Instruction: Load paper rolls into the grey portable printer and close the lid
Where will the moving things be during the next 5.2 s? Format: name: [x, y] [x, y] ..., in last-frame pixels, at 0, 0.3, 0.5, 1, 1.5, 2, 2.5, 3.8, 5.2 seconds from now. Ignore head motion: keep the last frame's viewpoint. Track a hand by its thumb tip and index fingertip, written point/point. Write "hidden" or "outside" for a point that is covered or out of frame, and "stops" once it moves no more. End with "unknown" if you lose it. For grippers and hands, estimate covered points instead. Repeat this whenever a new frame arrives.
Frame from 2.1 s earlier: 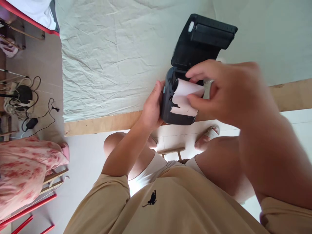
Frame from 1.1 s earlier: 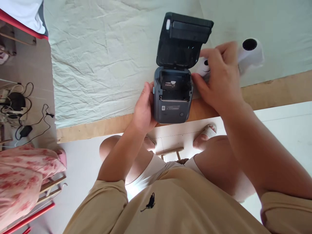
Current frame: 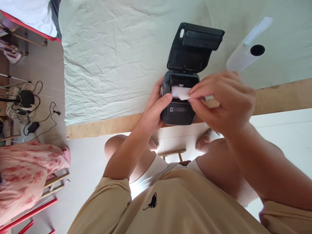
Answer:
thin paper roll with wide black core: [245, 57] [245, 57] [245, 57] [245, 57] [245, 57] [245, 57] [245, 57] [245, 57] [244, 66]
white paper roll with narrow core: [182, 93] [182, 98] [183, 97] [182, 107] [182, 106] [180, 105] [183, 94] [213, 74] [213, 74]
left hand: [171, 88]/[173, 80] [183, 102]/[168, 74] [183, 106]/[169, 74] [176, 84]/[176, 83] [151, 75]/[177, 84] [155, 81]/[173, 87] [160, 81]/[173, 89] [155, 77]/[173, 75] [152, 76]/[173, 72]
right hand: [191, 94]/[188, 103] [196, 93]/[195, 89] [211, 83]/[221, 44] [187, 96]/[189, 66] [191, 99]/[195, 71] [187, 102]/[193, 81] [189, 92]/[183, 86] unknown

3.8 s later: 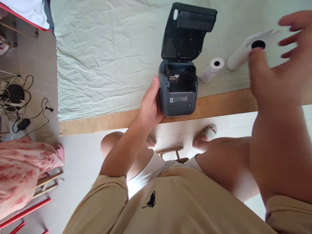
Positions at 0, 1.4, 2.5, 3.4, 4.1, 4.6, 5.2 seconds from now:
thin paper roll with wide black core: [244, 54] [242, 61] [184, 86] [183, 95] [180, 89] [179, 85] [177, 89]
left hand: [154, 72]/[173, 70] [151, 71]/[172, 67] [178, 98]/[170, 71] [175, 111]/[169, 67] [175, 102]/[169, 68] [177, 107]/[168, 67] [174, 106]/[167, 69]

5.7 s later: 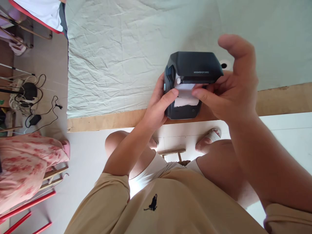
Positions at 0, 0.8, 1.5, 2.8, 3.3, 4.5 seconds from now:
grey portable printer: [188, 84] [187, 87] [186, 84] [187, 89] stops
thin paper roll with wide black core: [186, 93] [186, 98] [188, 86] [189, 107] [183, 108] [292, 46]
left hand: [168, 88]/[174, 70] [181, 90]/[176, 71] [183, 102]/[169, 65] [175, 76]/[181, 77] [157, 69]/[177, 83] [165, 73]/[179, 84]
right hand: [187, 96]/[210, 45] [187, 104]/[194, 61] [188, 102]/[196, 53] [193, 98]/[199, 63] [191, 106]/[201, 66] [275, 15]/[281, 24]

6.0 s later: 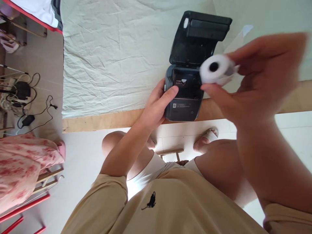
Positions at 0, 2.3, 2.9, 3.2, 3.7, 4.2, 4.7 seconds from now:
white paper roll with narrow core: [218, 70] [183, 104] [185, 89] [186, 90] [226, 73] [220, 74] [220, 72]
left hand: [179, 79]/[181, 82] [155, 72]/[177, 84] [159, 77]/[174, 88] [162, 77]/[176, 84] [160, 75]/[173, 80] [158, 75]/[171, 84] [160, 76]/[173, 80]
right hand: [199, 86]/[218, 59] [189, 99]/[196, 66] [190, 79]/[194, 75] [188, 96]/[178, 75] [207, 82]/[217, 74] [211, 86]/[210, 66] [244, 71]/[260, 42]

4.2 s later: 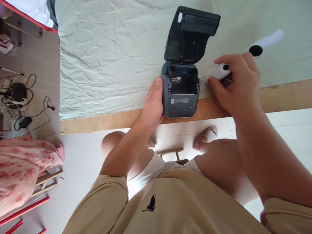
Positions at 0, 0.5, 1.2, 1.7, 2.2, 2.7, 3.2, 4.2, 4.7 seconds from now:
thin paper roll with wide black core: [253, 52] [253, 52] [250, 59] [250, 63] [227, 68] [183, 77] [181, 90] [182, 105] [185, 118]
left hand: [156, 74]/[169, 83] [158, 75]/[172, 79] [158, 74]/[171, 80] [158, 75]/[171, 80] [164, 73]/[173, 79] [176, 79]/[179, 75] [184, 97]/[174, 76] [181, 81]/[177, 80] [178, 81]/[178, 80]
right hand: [209, 84]/[209, 64] [243, 69]/[259, 39] [225, 74]/[239, 52] [230, 79]/[244, 44] unknown

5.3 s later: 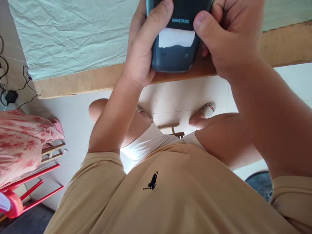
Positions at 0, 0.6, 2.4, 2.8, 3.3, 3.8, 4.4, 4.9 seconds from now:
grey portable printer: [177, 31] [179, 34] [177, 27] [178, 28] [177, 27] [175, 23] [177, 24] [178, 25]
thin paper roll with wide black core: [176, 38] [169, 38] outside outside stops
white paper roll with narrow core: outside outside outside outside outside [184, 6] [178, 26] [176, 47]
left hand: outside/[173, 2] outside/[165, 22] outside/[167, 15] outside/[168, 15] outside/[168, 16] outside/[172, 14] [183, 29]/outside outside/[170, 10]
right hand: [181, 18]/[218, 27] [182, 63]/[206, 47] outside outside outside [195, 14]/[185, 20] unknown

